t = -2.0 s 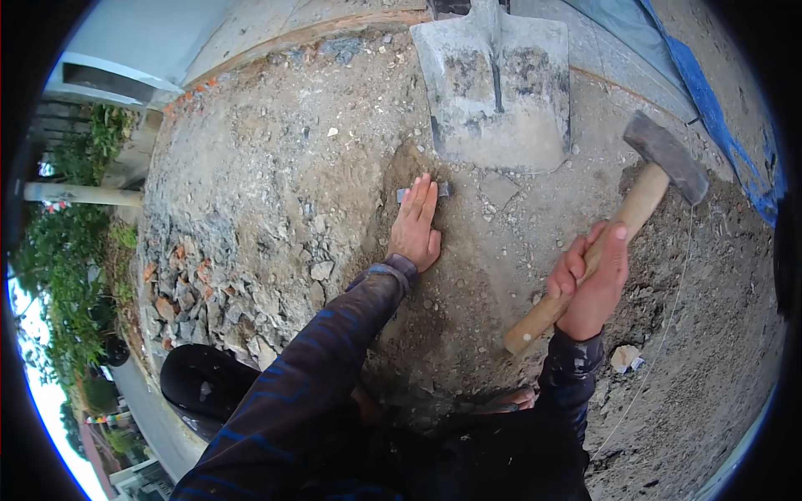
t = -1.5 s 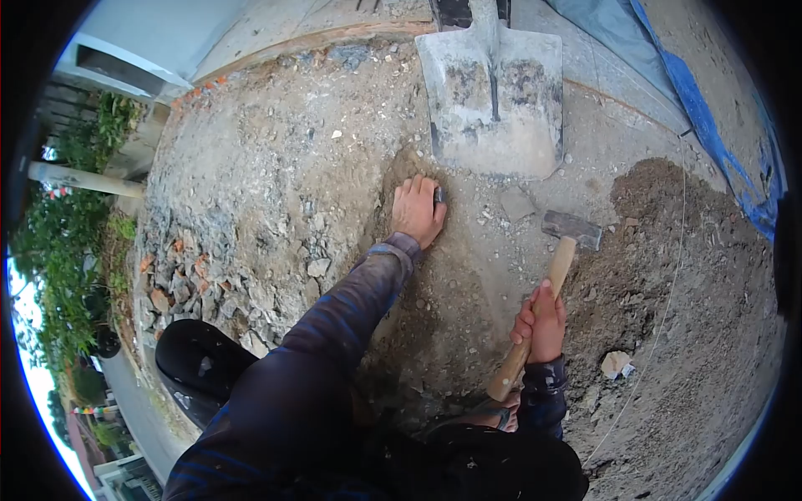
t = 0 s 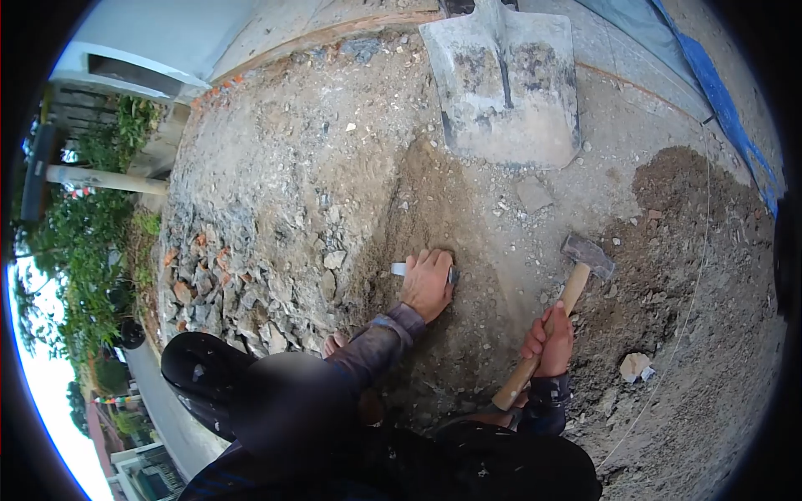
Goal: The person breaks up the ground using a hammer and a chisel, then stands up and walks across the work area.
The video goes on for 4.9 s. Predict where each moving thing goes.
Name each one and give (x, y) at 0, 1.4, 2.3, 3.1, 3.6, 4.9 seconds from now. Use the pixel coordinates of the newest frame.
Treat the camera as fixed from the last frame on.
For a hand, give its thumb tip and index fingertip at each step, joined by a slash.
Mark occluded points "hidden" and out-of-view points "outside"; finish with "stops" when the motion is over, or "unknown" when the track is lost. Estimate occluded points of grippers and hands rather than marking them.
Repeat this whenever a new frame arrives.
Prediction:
sledgehammer with wooden handle: hidden (542, 290) (604, 296) (510, 295) (528, 304) (540, 299)
steel chisel: (424, 272) (423, 211) (423, 212) (416, 224) (312, 166) (458, 167)
left hand: (451, 267)/(447, 258) (439, 216)/(448, 203) (439, 216)/(447, 204) (416, 218)/(419, 212) (330, 163)/(324, 162) (449, 173)/(461, 160)

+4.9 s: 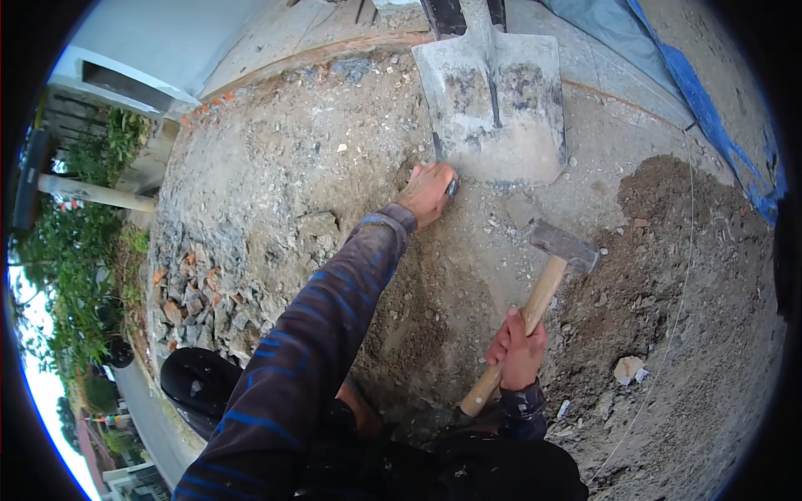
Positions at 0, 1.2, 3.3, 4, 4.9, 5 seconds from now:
sledgehammer with wooden handle: (534, 311) (486, 257) (531, 318) stops
steel chisel: (449, 187) (442, 183) hidden (426, 175) stops
right hand: (516, 307)/(516, 324) (452, 257)/(454, 268) unknown

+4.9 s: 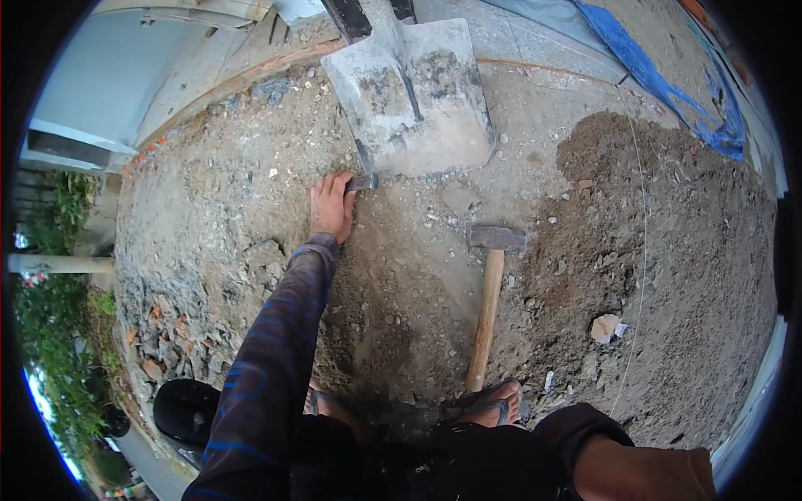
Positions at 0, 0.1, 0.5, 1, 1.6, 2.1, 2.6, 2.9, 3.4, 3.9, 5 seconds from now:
sledgehammer with wooden handle: (489, 302) (489, 302) (489, 302) (489, 302) (489, 302) (489, 302) (489, 299) (493, 299) (528, 278) (584, 207) (584, 207)
steel chisel: (357, 184) (358, 183) (358, 183) (357, 183) (358, 182) (357, 184) (355, 183) (357, 183) (389, 179) (568, 166) hidden
left hand: (351, 192)/(351, 174) (351, 192)/(351, 173) (352, 192)/(352, 172) (352, 191)/(352, 173) (351, 193)/(351, 174) (350, 193)/(351, 173) (346, 191)/(340, 171) (350, 193)/(347, 176) (400, 188)/(393, 190) (508, 237)/(508, 219) unknown

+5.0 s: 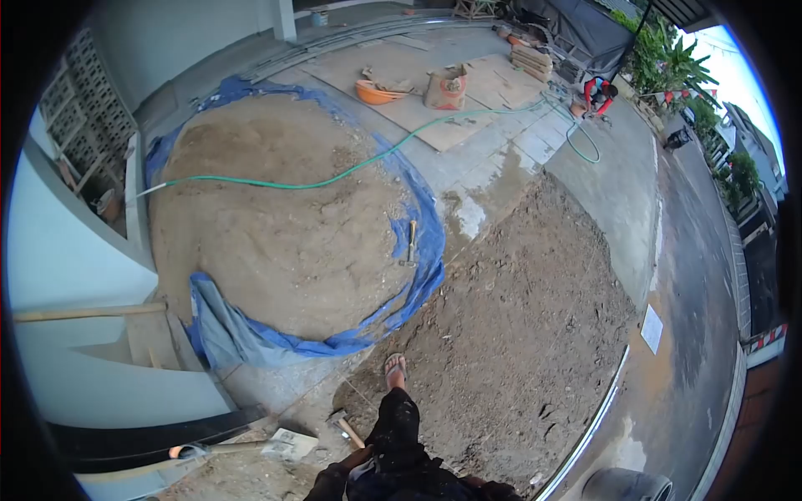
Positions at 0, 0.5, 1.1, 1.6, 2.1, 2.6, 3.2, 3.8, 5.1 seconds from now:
left hand: (371, 438)/(375, 442) (399, 294)/(389, 293) (474, 195)/(472, 203) (487, 146)/(487, 155) (495, 97)/(492, 105) (518, 52)/(515, 56) (510, 41)/(507, 45) (483, 13)/(479, 13) (459, 5)/(455, 5)
right hand: (452, 479)/(453, 480) (523, 344)/(525, 346) (579, 213)/(577, 216) (541, 156)/(541, 162) (532, 111)/(532, 115) (545, 63)/(545, 70) (534, 41)/(535, 44) (494, 16)/(491, 17) outside

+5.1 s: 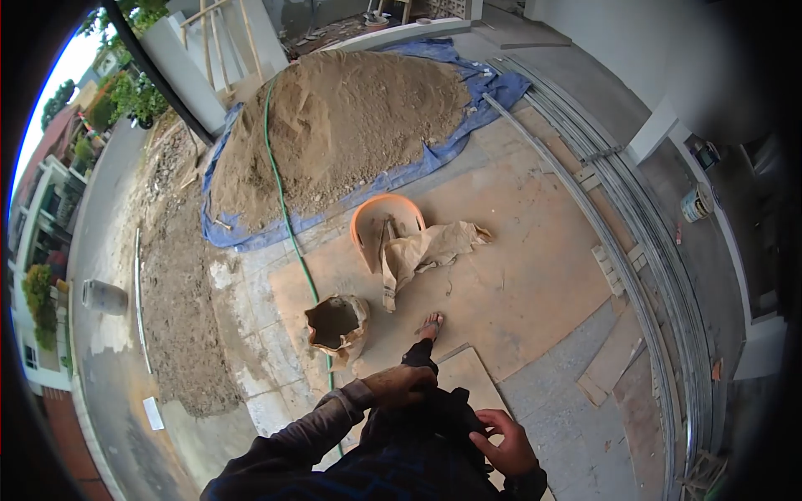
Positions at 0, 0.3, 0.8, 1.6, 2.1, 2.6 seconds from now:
left hand: (419, 398)/(434, 386) (457, 285)/(464, 271) (626, 112)/(632, 126) (513, 58)/(508, 53) (405, 91)/(406, 82) (386, 141)/(390, 138)
right hand: (472, 434)/(479, 413) (524, 347)/(523, 332) (666, 195)/(662, 183) (553, 85)/(543, 96) (443, 83)/(450, 100) (426, 160)/(430, 163)

